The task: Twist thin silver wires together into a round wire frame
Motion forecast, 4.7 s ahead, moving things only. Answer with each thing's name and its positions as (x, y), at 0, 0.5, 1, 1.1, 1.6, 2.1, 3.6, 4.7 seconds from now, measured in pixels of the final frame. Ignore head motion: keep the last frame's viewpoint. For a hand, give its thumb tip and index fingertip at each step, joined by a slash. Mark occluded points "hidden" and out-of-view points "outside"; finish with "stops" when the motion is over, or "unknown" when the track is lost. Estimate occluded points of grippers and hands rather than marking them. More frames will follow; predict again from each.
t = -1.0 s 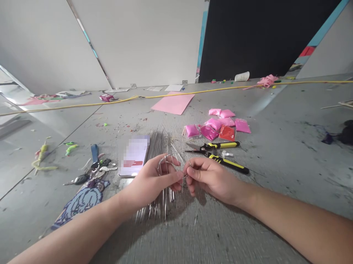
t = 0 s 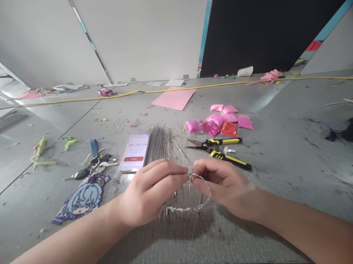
round twisted silver wire frame: (188, 193) (189, 189) (184, 188) (184, 188) (182, 178) (180, 175) (175, 170) (178, 176)
left hand: (173, 181)/(192, 180) (177, 184)/(188, 184) (181, 189)/(188, 184) (184, 190)/(189, 186) (189, 186)/(188, 191) (190, 181)/(189, 192) (187, 170)/(184, 188) (190, 171)/(183, 192)
right hand: (191, 184)/(196, 186) (190, 187)/(200, 189) (197, 190)/(208, 192) (196, 191)/(209, 192) (195, 193)/(205, 195) (197, 191)/(203, 196) (188, 187)/(190, 185) (198, 190)/(208, 202)

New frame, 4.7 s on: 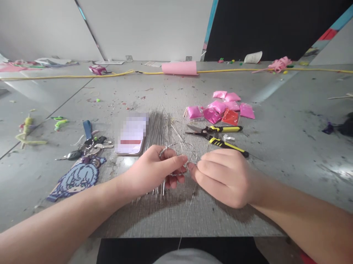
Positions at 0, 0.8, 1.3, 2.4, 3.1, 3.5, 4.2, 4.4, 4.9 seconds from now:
round twisted silver wire frame: (176, 159) (175, 154) (176, 154) (177, 155) (175, 151) (175, 149) (174, 151) (174, 152) (178, 157)
left hand: (189, 155)/(181, 174) (186, 153)/(180, 170) (185, 153)/(176, 170) (181, 153)/(170, 168) (180, 150)/(173, 167) (183, 147)/(179, 165) (184, 147)/(178, 164) (183, 148)/(178, 164) (188, 153)/(181, 170)
right hand: (196, 173)/(204, 184) (187, 162)/(187, 162) (185, 158)/(186, 163) (186, 152)/(187, 158) (182, 163)/(184, 160) (186, 163)/(189, 164) (188, 161)/(190, 149) (192, 161)/(187, 163) (192, 165)/(197, 177)

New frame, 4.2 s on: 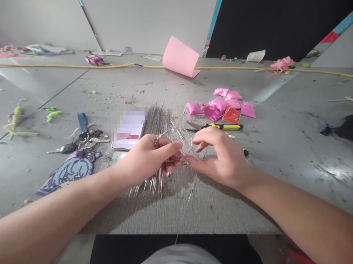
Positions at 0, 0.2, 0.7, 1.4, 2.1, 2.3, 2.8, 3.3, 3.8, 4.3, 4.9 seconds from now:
round twisted silver wire frame: (174, 147) (174, 149) (177, 153) (175, 149) (180, 154) (180, 154) (177, 151) (176, 151) (178, 154) stops
left hand: (184, 143)/(177, 160) (183, 144)/(178, 161) (188, 149)/(180, 167) (186, 145)/(189, 139) (191, 158)/(189, 150) (190, 160)/(186, 151) (189, 156)/(186, 153) (186, 155)/(186, 160) (189, 155)/(180, 162) (186, 157)/(181, 158) (185, 156)/(182, 162)
right hand: (188, 158)/(190, 145) (192, 157)/(187, 160) (192, 162)/(196, 174) (186, 158)/(182, 150) (190, 155)/(191, 154) (190, 156)/(190, 156) (189, 155)/(188, 155) (186, 153)/(186, 153) (188, 159)/(189, 163) (187, 160)/(189, 159) (182, 166)/(189, 161)

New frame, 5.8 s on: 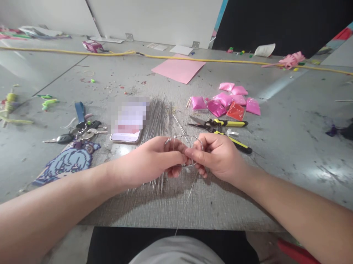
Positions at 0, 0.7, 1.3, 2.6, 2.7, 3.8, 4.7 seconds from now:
round twisted silver wire frame: (184, 150) (182, 150) (181, 149) (183, 153) (184, 153) (186, 150) (188, 143)
left hand: (189, 158)/(187, 165) (194, 159)/(191, 162) (189, 157)/(184, 163) (194, 166)/(193, 165) (196, 171)/(193, 167) (198, 173)/(191, 165) (199, 169)/(194, 171)
right hand: (185, 155)/(200, 156) (187, 152)/(198, 154) (185, 150)/(200, 153) (188, 157)/(205, 162) (189, 156)/(206, 163) (191, 150)/(206, 154) (197, 140)/(206, 150)

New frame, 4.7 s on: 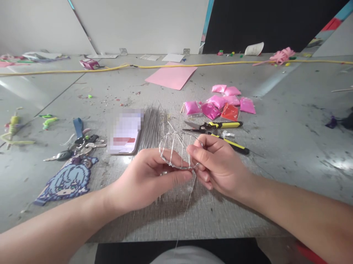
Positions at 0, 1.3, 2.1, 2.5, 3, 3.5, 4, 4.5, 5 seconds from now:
round twisted silver wire frame: (180, 150) (180, 145) (182, 156) (183, 161) (185, 168) (187, 181) (186, 167) (185, 167) (184, 164)
left hand: (192, 176)/(187, 179) (185, 160)/(182, 162) (185, 166)/(187, 158) (184, 168)/(187, 162) (180, 150)/(177, 151) (180, 175)/(181, 172) (175, 158)/(185, 157) (177, 163)/(189, 162) (178, 161)/(183, 159)
right hand: (188, 147)/(200, 156) (197, 158)/(191, 164) (197, 157)/(189, 162) (195, 161)/(189, 164) (184, 153)/(183, 150) (185, 149)/(189, 155) (187, 157)/(192, 167) (189, 172)/(200, 169) (188, 170)/(196, 166)

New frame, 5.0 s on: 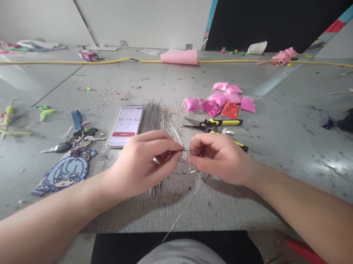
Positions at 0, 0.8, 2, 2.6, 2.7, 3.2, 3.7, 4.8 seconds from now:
round twisted silver wire frame: (185, 158) (184, 160) (185, 166) (185, 174) (185, 174) (183, 170) (187, 170) (182, 167)
left hand: (178, 156)/(184, 154) (182, 150)/(182, 155) (186, 158)/(187, 165) (186, 156)/(188, 166) (185, 156)/(189, 163) (182, 151)/(184, 159) (192, 168)/(189, 159) (189, 164)/(180, 162)
right hand: (188, 165)/(196, 161) (185, 158)/(182, 146) (189, 163)/(194, 162) (189, 165)/(183, 162) (188, 168)/(184, 164) (187, 178)/(189, 167) (185, 173)/(192, 168) (184, 181)/(184, 177)

